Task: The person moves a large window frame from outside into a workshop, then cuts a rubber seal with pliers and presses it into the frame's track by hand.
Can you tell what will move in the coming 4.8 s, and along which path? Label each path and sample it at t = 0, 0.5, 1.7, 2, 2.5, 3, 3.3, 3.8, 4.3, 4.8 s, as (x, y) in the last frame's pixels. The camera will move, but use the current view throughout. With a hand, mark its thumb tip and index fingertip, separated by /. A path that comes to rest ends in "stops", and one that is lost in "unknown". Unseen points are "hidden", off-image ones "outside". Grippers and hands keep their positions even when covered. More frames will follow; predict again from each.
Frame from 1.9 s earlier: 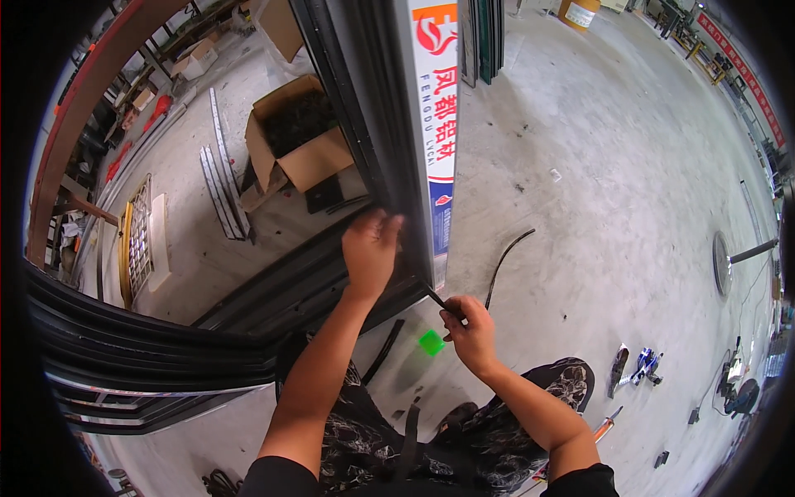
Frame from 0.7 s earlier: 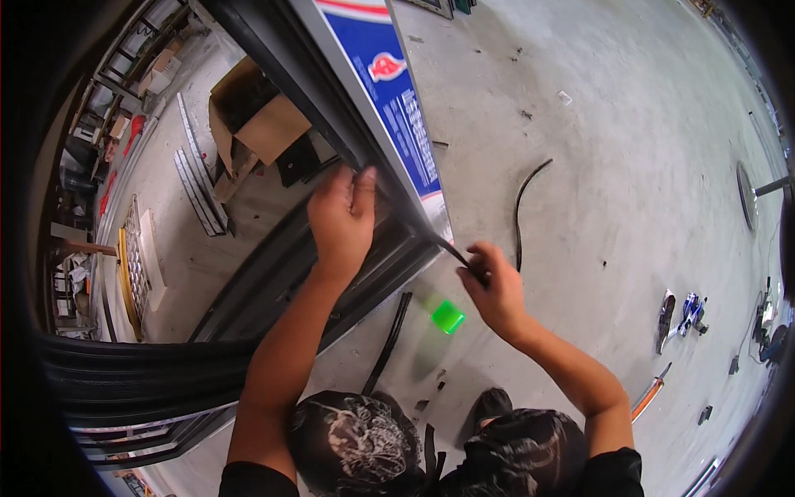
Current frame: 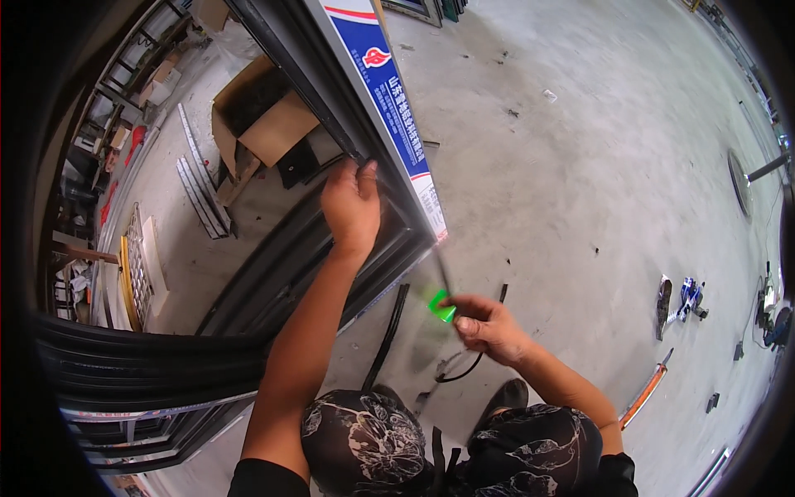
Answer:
black rubber seal strip: (457, 375) (473, 336) (491, 297) (485, 296) (482, 287) (482, 296) (489, 302) (493, 304) stops
left hand: (372, 164)/(365, 162) (382, 182)/(378, 175) (353, 167)/(348, 166) (396, 215)/(390, 213) (397, 221)/(391, 215) (398, 226)/(391, 218) (390, 212)/(386, 206) (394, 211)/(384, 199) (390, 207)/(385, 198) (383, 204)/(379, 202)
right hand: (460, 320)/(445, 308) (443, 282)/(441, 276) (427, 266)/(426, 263) (420, 262)/(418, 259) (421, 268)/(427, 253) (425, 279)/(430, 262) (434, 284)/(438, 268) (440, 277)/(440, 269) (454, 287)/(449, 285) (448, 285)/(448, 287)

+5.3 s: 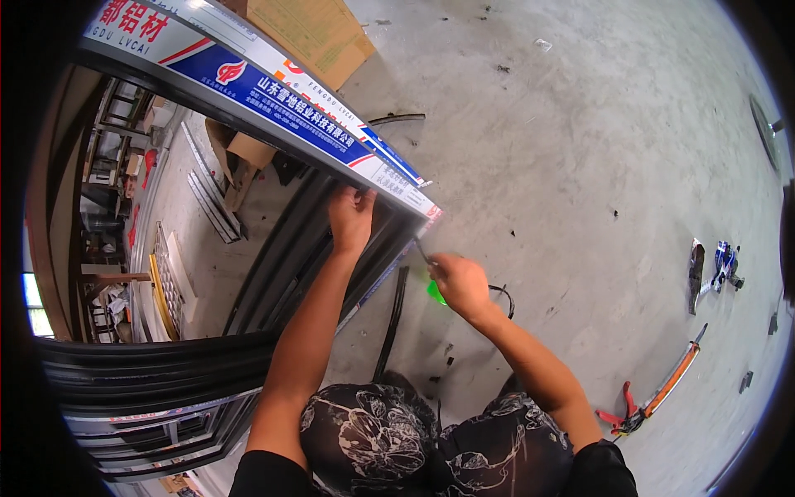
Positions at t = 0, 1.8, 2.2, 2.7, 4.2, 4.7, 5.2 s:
black rubber seal strip: (497, 288) (411, 361) (396, 345) (366, 358) (419, 335) stops
orange-handled cutting pliers: hidden hidden hidden (289, 290) (463, 308) (469, 304) (480, 298)
right hand: (433, 268)/(434, 262) (386, 290)/(381, 253) (411, 285)/(417, 268) (339, 325)/(348, 263) (448, 320)/(453, 300) (452, 317)/(455, 298) (479, 318)/(485, 286)

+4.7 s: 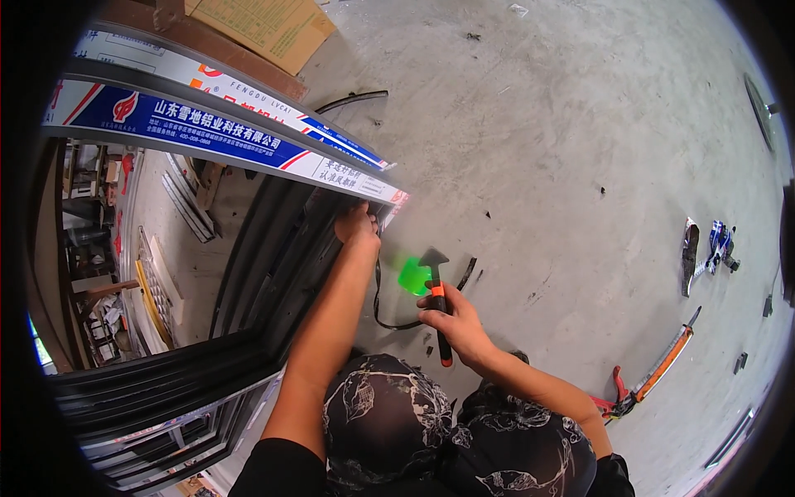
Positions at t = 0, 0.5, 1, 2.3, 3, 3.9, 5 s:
black rubber seal strip: (395, 327) (387, 334) (379, 332) (377, 334) (463, 195) (462, 180) (453, 180)
orange-handled cutting pliers: (439, 298) (453, 289) (495, 255) (495, 271) (495, 271) (372, 259) (386, 254)
left hand: (367, 197)/(361, 202) (357, 220)/(354, 225) (371, 220)/(368, 220) (367, 210)/(371, 201) (359, 208)/(364, 202) (373, 201)/(380, 195) (366, 207)/(368, 203)
right hand: (422, 312)/(426, 289) (453, 309)/(459, 275) (445, 265)/(447, 244) (378, 218)/(382, 213) (518, 234)/(511, 217) (380, 240)/(368, 250) (376, 253)/(384, 241)

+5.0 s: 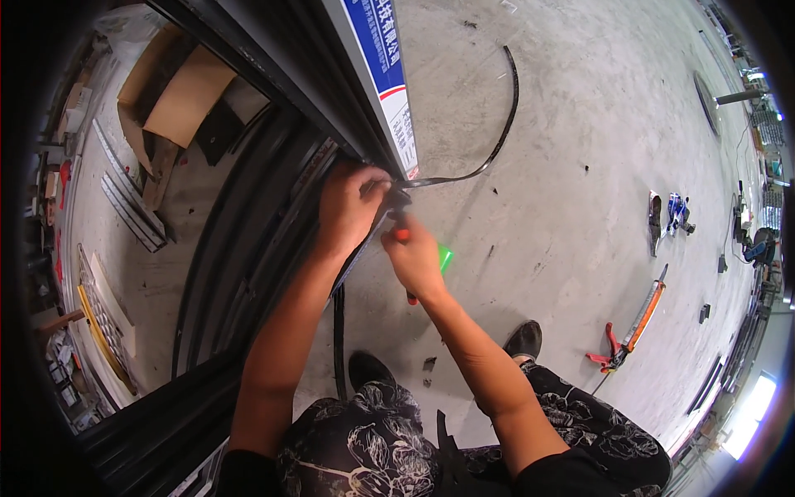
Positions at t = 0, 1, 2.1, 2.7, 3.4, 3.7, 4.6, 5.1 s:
black rubber seal strip: (494, 152) (496, 143) (487, 191) (472, 203) (472, 200) stops
orange-handled cutting pliers: (402, 236) (400, 225) (501, 248) stops
left hand: (384, 183)/(384, 179) (374, 184)/(376, 178) (367, 171)/(356, 165) (368, 168)/(355, 161) (366, 164)/(358, 158) (362, 165)/(356, 160) (367, 167)/(357, 157) (334, 138)/(327, 139)
right hand: (390, 236)/(395, 223) (386, 221)/(401, 224) (403, 211)/(404, 217) (371, 204)/(374, 208) (371, 203)/(374, 205) (371, 200)/(371, 208) (370, 199)/(370, 206) (368, 195)/(363, 206)

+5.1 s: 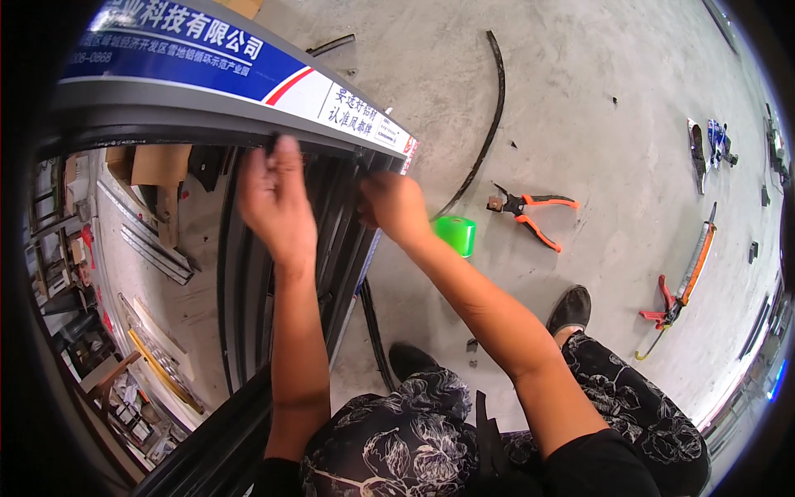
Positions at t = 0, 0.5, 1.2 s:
black rubber seal strip: (482, 155) (472, 159) (425, 290)
left hand: (291, 142)/(288, 143) (367, 161)/(347, 155) (360, 163)/(344, 154)
right hand: (364, 183)/(362, 196) (356, 198)/(357, 204) (351, 302)/(349, 302)

